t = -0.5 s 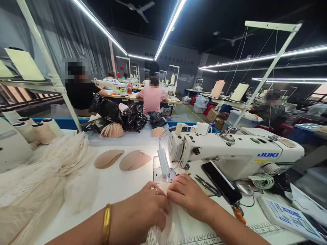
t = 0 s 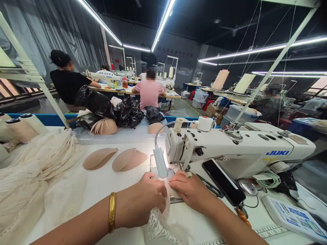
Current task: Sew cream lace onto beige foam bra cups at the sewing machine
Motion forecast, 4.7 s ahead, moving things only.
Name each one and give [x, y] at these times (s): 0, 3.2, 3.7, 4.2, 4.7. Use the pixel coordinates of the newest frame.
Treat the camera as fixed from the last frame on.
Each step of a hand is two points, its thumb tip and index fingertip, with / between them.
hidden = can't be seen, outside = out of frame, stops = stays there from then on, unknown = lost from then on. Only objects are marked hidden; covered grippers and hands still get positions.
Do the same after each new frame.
beige foam cup with cream lace: [165, 212] [166, 193] [167, 189] [167, 186] [168, 185]
right hand: [178, 184]/[169, 190] [171, 196]/[164, 183] [183, 182]/[171, 182] [183, 182]/[168, 172] [183, 181]/[170, 172]

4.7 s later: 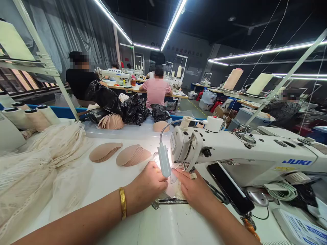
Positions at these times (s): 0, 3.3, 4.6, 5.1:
black smartphone: [230, 189] [220, 180] [221, 190] [221, 190]
beige foam cup with cream lace: [170, 184] [157, 159] hidden hidden
left hand: [157, 183]/[158, 191] [155, 167]/[166, 167] unknown
right hand: [186, 181]/[173, 171] [219, 186]/[228, 179] [194, 221]/[195, 215] [191, 223]/[195, 220]

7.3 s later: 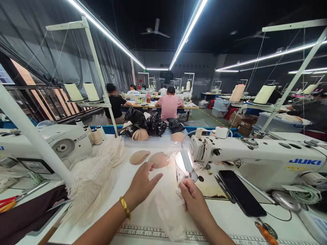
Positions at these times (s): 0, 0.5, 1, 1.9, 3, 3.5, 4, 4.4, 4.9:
cream lace piece: [168, 203] [169, 205] [173, 206] [186, 177] [187, 178] [186, 177] [184, 175] [181, 166] [174, 191]
beige foam bra cup: [159, 160] [160, 158] [176, 188] [186, 179] [188, 178] [186, 174] [183, 170] [178, 162] [178, 178]
left hand: [160, 173]/[157, 166] [155, 153]/[157, 156] [176, 200]/[180, 184] [176, 184]/[180, 190] [184, 178]/[184, 185] [187, 172]/[189, 175] [185, 169]/[185, 174] [178, 173]/[182, 178] [162, 199]/[164, 206]
right hand: [179, 181]/[181, 193] [179, 179]/[180, 189] [182, 203]/[180, 190] [198, 185]/[190, 186] [199, 185]/[191, 183] [198, 182]/[191, 179] [199, 184]/[192, 181] [194, 181]/[191, 179] [183, 189]/[183, 181]

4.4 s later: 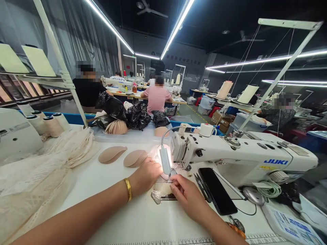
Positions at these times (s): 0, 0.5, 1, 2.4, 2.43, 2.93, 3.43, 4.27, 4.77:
cream lace piece: [159, 167] [146, 201] [143, 235] [154, 215] [154, 215] [171, 225] [172, 207] [170, 202] [169, 194]
beige foam bra cup: [156, 162] [153, 184] [145, 237] [157, 215] [158, 214] [171, 211] [171, 194] [169, 189] [166, 178]
left hand: [156, 175]/[160, 180] [128, 215]/[131, 221] [146, 225]/[155, 199] [154, 194]/[162, 192] [155, 193]/[163, 193] [157, 231]/[162, 236] [160, 202]/[163, 209] [155, 200]/[158, 204] [156, 189]/[156, 192]
right hand: [172, 184]/[169, 182] [156, 201]/[158, 187] unknown

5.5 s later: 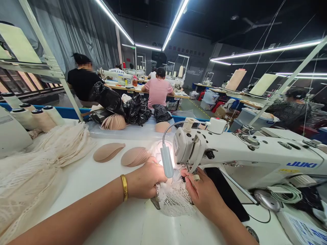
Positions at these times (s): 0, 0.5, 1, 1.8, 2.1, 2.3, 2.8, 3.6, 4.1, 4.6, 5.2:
cream lace piece: [171, 187] [170, 188] [166, 179] [167, 177] [166, 174] [165, 175] [165, 172] [166, 171] [165, 171] [164, 169] [158, 155]
beige foam bra cup: [165, 170] [164, 169] [163, 172] [164, 170] [163, 167] [163, 168] [162, 165] [162, 164] [161, 164] [161, 162] [158, 157]
left hand: [158, 187]/[163, 188] [155, 189]/[163, 191] [160, 207]/[164, 190] [154, 180]/[162, 187] [155, 180]/[159, 186] [155, 180]/[158, 186] [153, 179]/[158, 184] [155, 180]/[162, 185] [157, 184]/[159, 190] [160, 189]/[159, 196] [151, 162]/[157, 160]
right hand: [189, 177]/[183, 177] [187, 185]/[179, 181] [186, 183]/[178, 183] [180, 183]/[172, 180] [180, 183]/[173, 177] [180, 184]/[173, 177] [185, 178]/[182, 180] [185, 179]/[181, 178] [182, 186]/[176, 186] [182, 192]/[175, 197] [180, 185]/[173, 182]

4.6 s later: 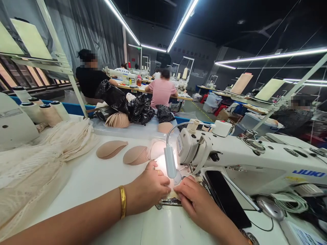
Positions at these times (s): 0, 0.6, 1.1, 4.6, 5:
cream lace piece: [166, 169] [160, 155] [153, 145] hidden hidden
beige foam bra cup: [162, 162] [160, 156] [150, 147] hidden hidden
left hand: [161, 189]/[160, 195] [153, 161]/[159, 160] [151, 140]/[148, 146] unknown
right hand: [182, 193]/[175, 198] [181, 186]/[174, 182] [181, 186]/[174, 183] [196, 220]/[188, 208] [205, 197]/[197, 190]

